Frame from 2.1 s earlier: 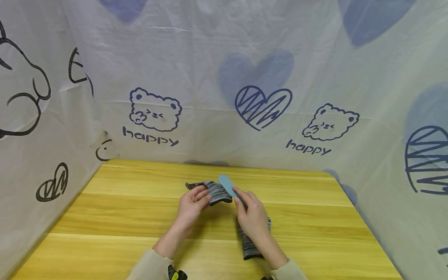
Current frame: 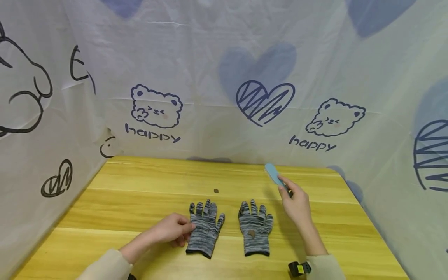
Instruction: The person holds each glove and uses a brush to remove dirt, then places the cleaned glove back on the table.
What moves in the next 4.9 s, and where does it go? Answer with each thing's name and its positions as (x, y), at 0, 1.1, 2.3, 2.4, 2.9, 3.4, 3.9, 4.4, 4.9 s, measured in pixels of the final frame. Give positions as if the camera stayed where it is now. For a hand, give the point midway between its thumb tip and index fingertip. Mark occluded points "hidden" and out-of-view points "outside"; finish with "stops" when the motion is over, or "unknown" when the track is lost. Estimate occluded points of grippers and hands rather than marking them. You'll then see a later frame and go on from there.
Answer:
light blue cleaning brush: (277, 178) (276, 181) (279, 184) (279, 184) (280, 186) (279, 187) (279, 186) (277, 181) (257, 177)
grey striped knit glove: (255, 228) (255, 228) (255, 228) (255, 228) (260, 229) (257, 227) (251, 225) (245, 216) (228, 188)
left hand: (193, 227) (203, 227) (238, 220) (240, 222) (241, 226) (241, 220) (238, 214) (231, 201) (219, 181)
right hand: (275, 178) (274, 180) (277, 185) (278, 185) (278, 186) (277, 186) (277, 186) (275, 182) (257, 178)

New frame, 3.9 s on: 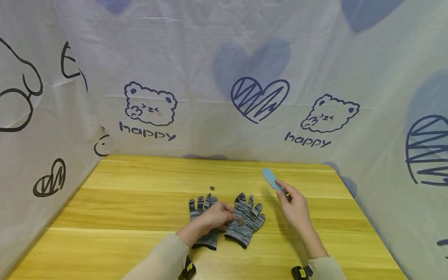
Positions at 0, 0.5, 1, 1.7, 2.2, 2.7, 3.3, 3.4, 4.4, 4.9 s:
light blue cleaning brush: (274, 182) (272, 177) (252, 174) (231, 181) (234, 183) (245, 176) (236, 182) (236, 182) (238, 181) (242, 181)
grey striped knit glove: (244, 221) (238, 210) (225, 185) (222, 187) (224, 189) (225, 188) (221, 186) stops
left hand: (233, 211) (227, 198) (215, 178) (215, 179) (214, 182) (215, 182) (212, 178) stops
right hand: (272, 183) (270, 179) (252, 175) (234, 182) (236, 183) (245, 178) (238, 182) (238, 182) (240, 182) (244, 181)

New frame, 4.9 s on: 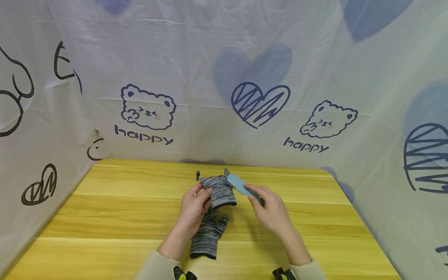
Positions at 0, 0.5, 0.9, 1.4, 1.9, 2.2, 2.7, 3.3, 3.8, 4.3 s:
light blue cleaning brush: (242, 187) (248, 183) (233, 189) (235, 189) (246, 184) (241, 184) (226, 194) (231, 190) (236, 189) (237, 186)
right hand: (244, 188) (248, 184) (235, 189) (236, 189) (246, 184) (242, 185) (229, 194) (233, 191) (238, 188) (238, 187)

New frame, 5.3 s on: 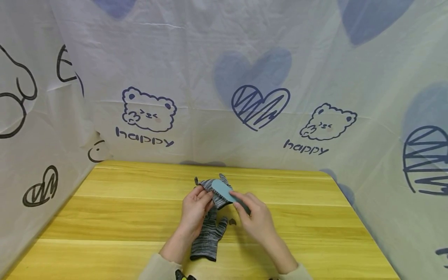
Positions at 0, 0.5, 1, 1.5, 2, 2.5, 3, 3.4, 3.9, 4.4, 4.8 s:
light blue cleaning brush: (227, 194) (233, 191) (237, 191) (241, 189) (232, 191) (235, 191) (241, 189) (245, 183) (234, 190) stops
right hand: (230, 194) (234, 191) (237, 191) (241, 190) (233, 192) (237, 192) (241, 190) (236, 188) (225, 201) (221, 205) (225, 202)

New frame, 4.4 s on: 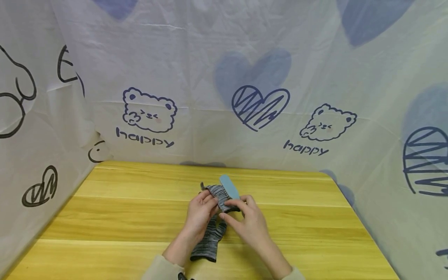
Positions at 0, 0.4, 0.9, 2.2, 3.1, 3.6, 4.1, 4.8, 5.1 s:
light blue cleaning brush: (232, 191) (232, 191) (238, 190) (244, 186) (245, 188) (234, 189) (228, 195) (236, 191) (239, 191)
grey striped knit glove: (221, 197) (220, 195) (224, 191) (231, 189) (223, 194) (219, 193) (216, 194) (220, 193) (220, 193)
right hand: (221, 205) (225, 202) (237, 193) (243, 188) (247, 187) (235, 191) (229, 195) (236, 192) (239, 191)

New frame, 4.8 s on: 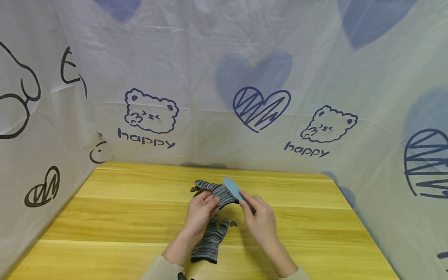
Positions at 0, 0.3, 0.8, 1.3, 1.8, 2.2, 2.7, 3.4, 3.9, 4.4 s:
light blue cleaning brush: (237, 192) (240, 192) (246, 189) (232, 193) (229, 196) (231, 195) (237, 192) (240, 191) (245, 188) (229, 196)
right hand: (237, 193) (240, 192) (246, 189) (234, 194) (231, 196) (234, 194) (239, 192) (242, 191) (245, 189) (231, 196)

